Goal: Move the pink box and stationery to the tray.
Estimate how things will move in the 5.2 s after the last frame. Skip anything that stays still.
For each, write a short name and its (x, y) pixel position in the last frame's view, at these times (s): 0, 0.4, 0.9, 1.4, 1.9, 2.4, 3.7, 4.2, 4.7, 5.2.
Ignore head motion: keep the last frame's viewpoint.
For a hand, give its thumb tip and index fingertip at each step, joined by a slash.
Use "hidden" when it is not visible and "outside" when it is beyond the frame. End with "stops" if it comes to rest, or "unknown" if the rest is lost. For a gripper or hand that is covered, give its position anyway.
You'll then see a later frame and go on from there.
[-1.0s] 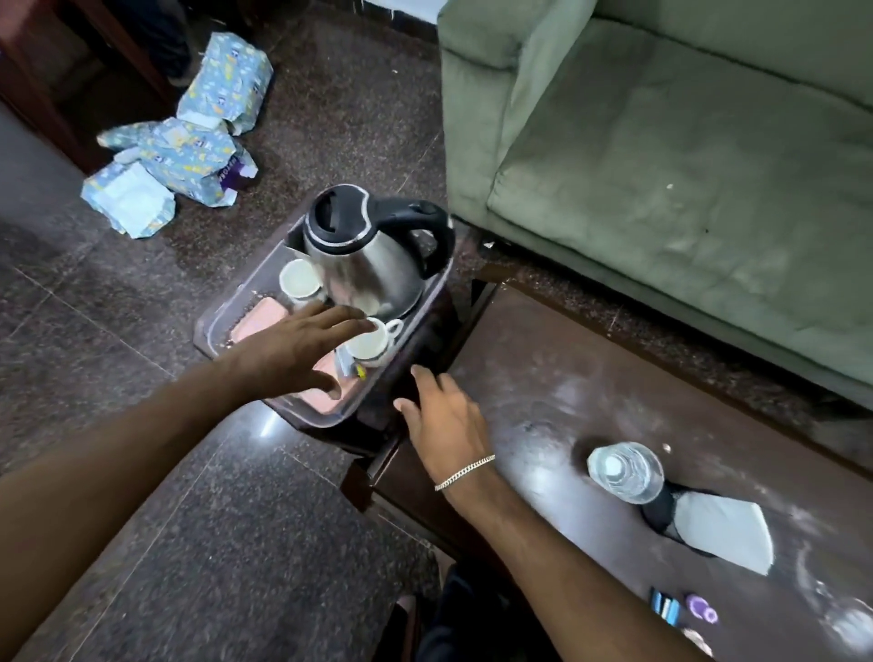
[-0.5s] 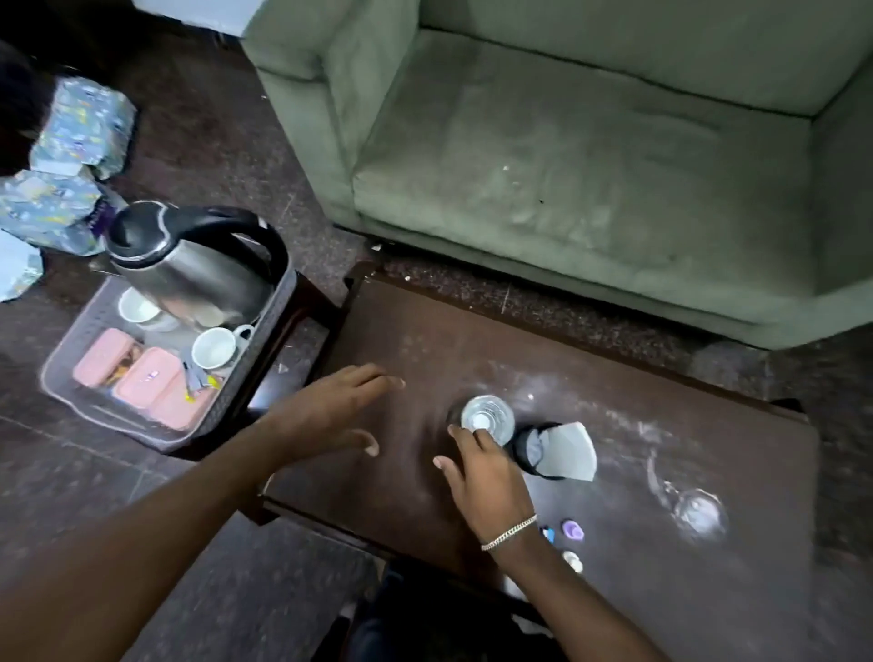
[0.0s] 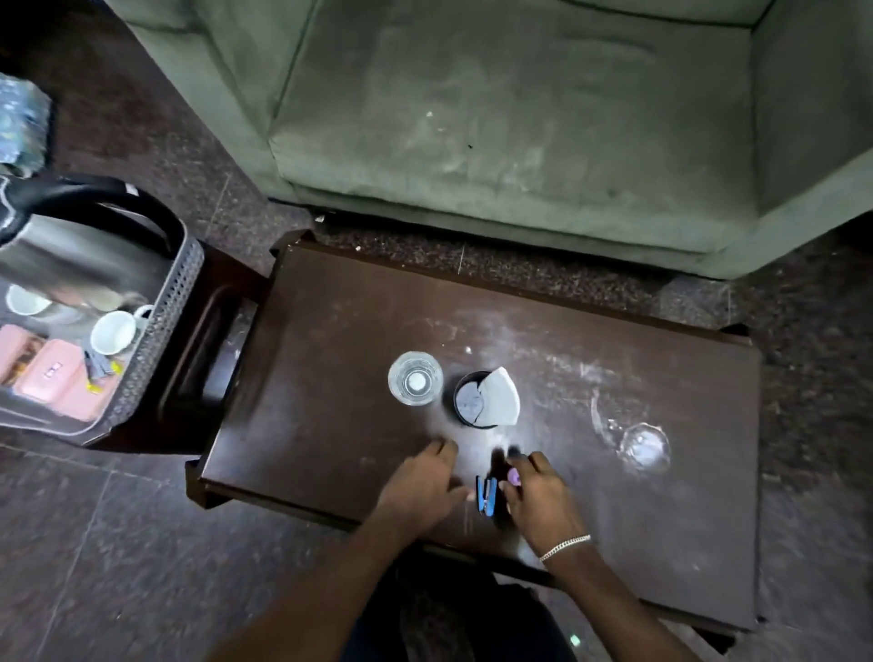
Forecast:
small blue stapler: (486, 496) (491, 488) (401, 458) (106, 394) outside outside stops
small purple bottle: (514, 476) (515, 479) (446, 468) (194, 409) (111, 379) (40, 353) (47, 351) stops
small cream bottle: (512, 507) (512, 507) (512, 507) (512, 507) (512, 507) (512, 507) (512, 507) (514, 510) (509, 508) (409, 462)
left hand: (471, 492)/(452, 451) (497, 496)/(473, 478) (405, 468)/(389, 452) (119, 399)/(94, 393) outside outside (344, 443)/(341, 403) (491, 512)/(498, 479) (500, 517)/(506, 489) (411, 467)/(408, 457)
right hand: (505, 486)/(509, 459) (517, 494)/(511, 469) (443, 480)/(443, 467) (191, 422)/(185, 415) (26, 362)/(38, 348) (32, 360)/(43, 347) (366, 455)/(378, 425) (508, 522)/(518, 492) (511, 516)/(511, 491) (411, 471)/(408, 456)

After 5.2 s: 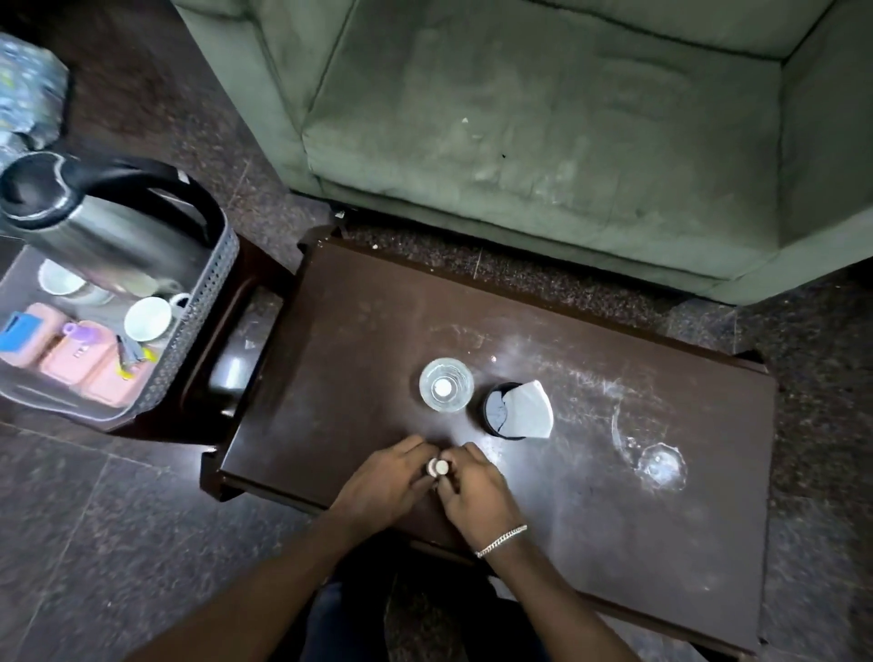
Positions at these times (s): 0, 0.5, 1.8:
small cream bottle: (438, 467) (178, 376) (1, 337)
left hand: (441, 472)/(437, 461) (219, 391)/(224, 373) (79, 362)/(52, 333)
right hand: (441, 476)/(438, 461) (226, 392)/(219, 375) (69, 355)/(72, 345)

